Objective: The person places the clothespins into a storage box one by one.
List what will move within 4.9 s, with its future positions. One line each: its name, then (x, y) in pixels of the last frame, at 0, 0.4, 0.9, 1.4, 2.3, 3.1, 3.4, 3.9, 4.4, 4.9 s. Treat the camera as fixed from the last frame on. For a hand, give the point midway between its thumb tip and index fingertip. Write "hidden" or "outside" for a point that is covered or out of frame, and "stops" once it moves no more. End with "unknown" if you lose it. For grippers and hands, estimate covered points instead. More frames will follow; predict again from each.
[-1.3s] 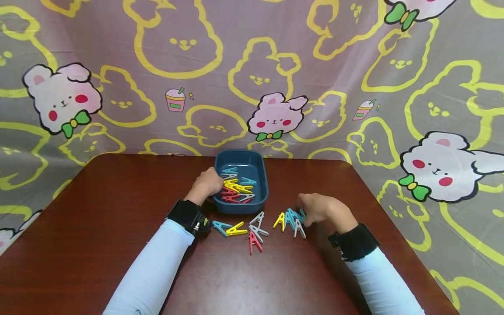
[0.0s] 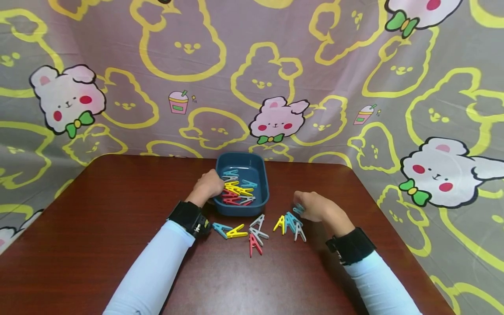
blue clothespin: (298, 209) (294, 203) (263, 165) (253, 169) (239, 175) (244, 178) stops
right hand: (298, 212) (293, 204) (261, 167) (246, 169) (242, 176) (249, 167) (274, 179) (293, 202) (294, 215) (289, 217)

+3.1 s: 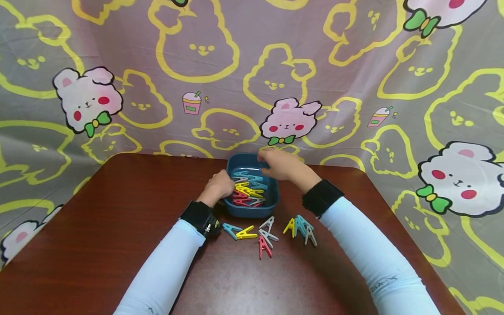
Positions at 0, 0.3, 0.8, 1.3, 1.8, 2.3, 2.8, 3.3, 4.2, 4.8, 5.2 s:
blue clothespin: (304, 223) (304, 223) (304, 223) (304, 223) (302, 222) (304, 221) (304, 220) (304, 219) (290, 174) (258, 166) (254, 170)
right hand: (260, 169) (285, 181) (303, 205) (304, 218) (300, 220) (299, 218) (299, 217) (299, 217) (287, 173) (257, 162) (253, 168)

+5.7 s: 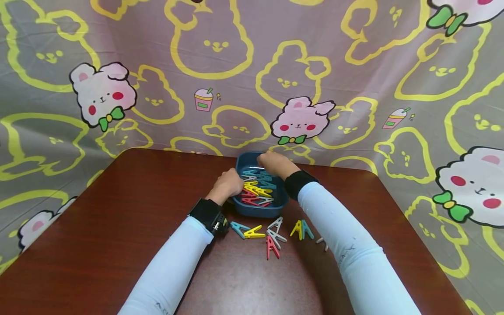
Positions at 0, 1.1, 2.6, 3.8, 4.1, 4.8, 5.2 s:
gray clothespin: (324, 242) (324, 242) (328, 243) (328, 239) (324, 223) (282, 182) (261, 174)
right hand: (262, 169) (305, 186) (323, 251) (325, 246) (321, 231) (278, 188) (262, 178)

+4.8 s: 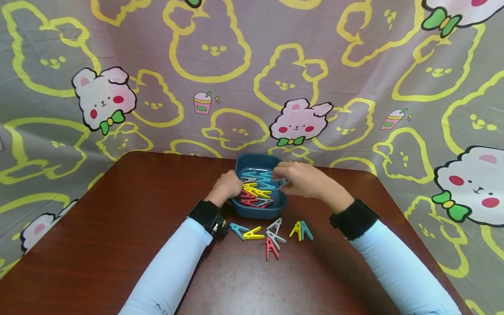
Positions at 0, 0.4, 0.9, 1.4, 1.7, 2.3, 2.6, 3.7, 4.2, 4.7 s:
gray clothespin: (280, 183) (260, 176) (252, 179) (252, 181) (256, 183) stops
right hand: (276, 188) (261, 179) (252, 182) (252, 184) (253, 180) (267, 171) (286, 179) (302, 229) stops

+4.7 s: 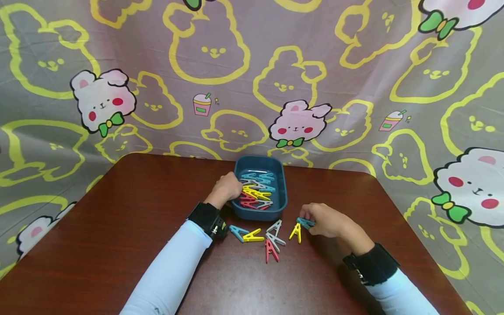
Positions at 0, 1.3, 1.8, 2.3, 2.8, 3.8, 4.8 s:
blue clothespin: (306, 223) (305, 215) (289, 188) (268, 181) (266, 190) (269, 196) (269, 196)
right hand: (305, 228) (303, 218) (287, 193) (270, 187) (268, 196) (267, 188) (298, 219)

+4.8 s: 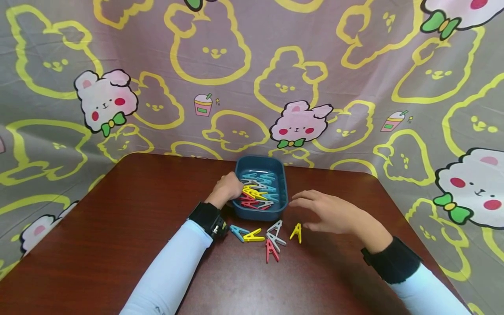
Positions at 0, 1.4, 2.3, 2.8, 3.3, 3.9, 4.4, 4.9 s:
yellow clothespin: (297, 232) (298, 235) (303, 229) (302, 206) (275, 182) (264, 186) (265, 189) (268, 191)
right hand: (299, 219) (294, 241) (298, 234) (297, 211) (270, 186) (264, 189) stops

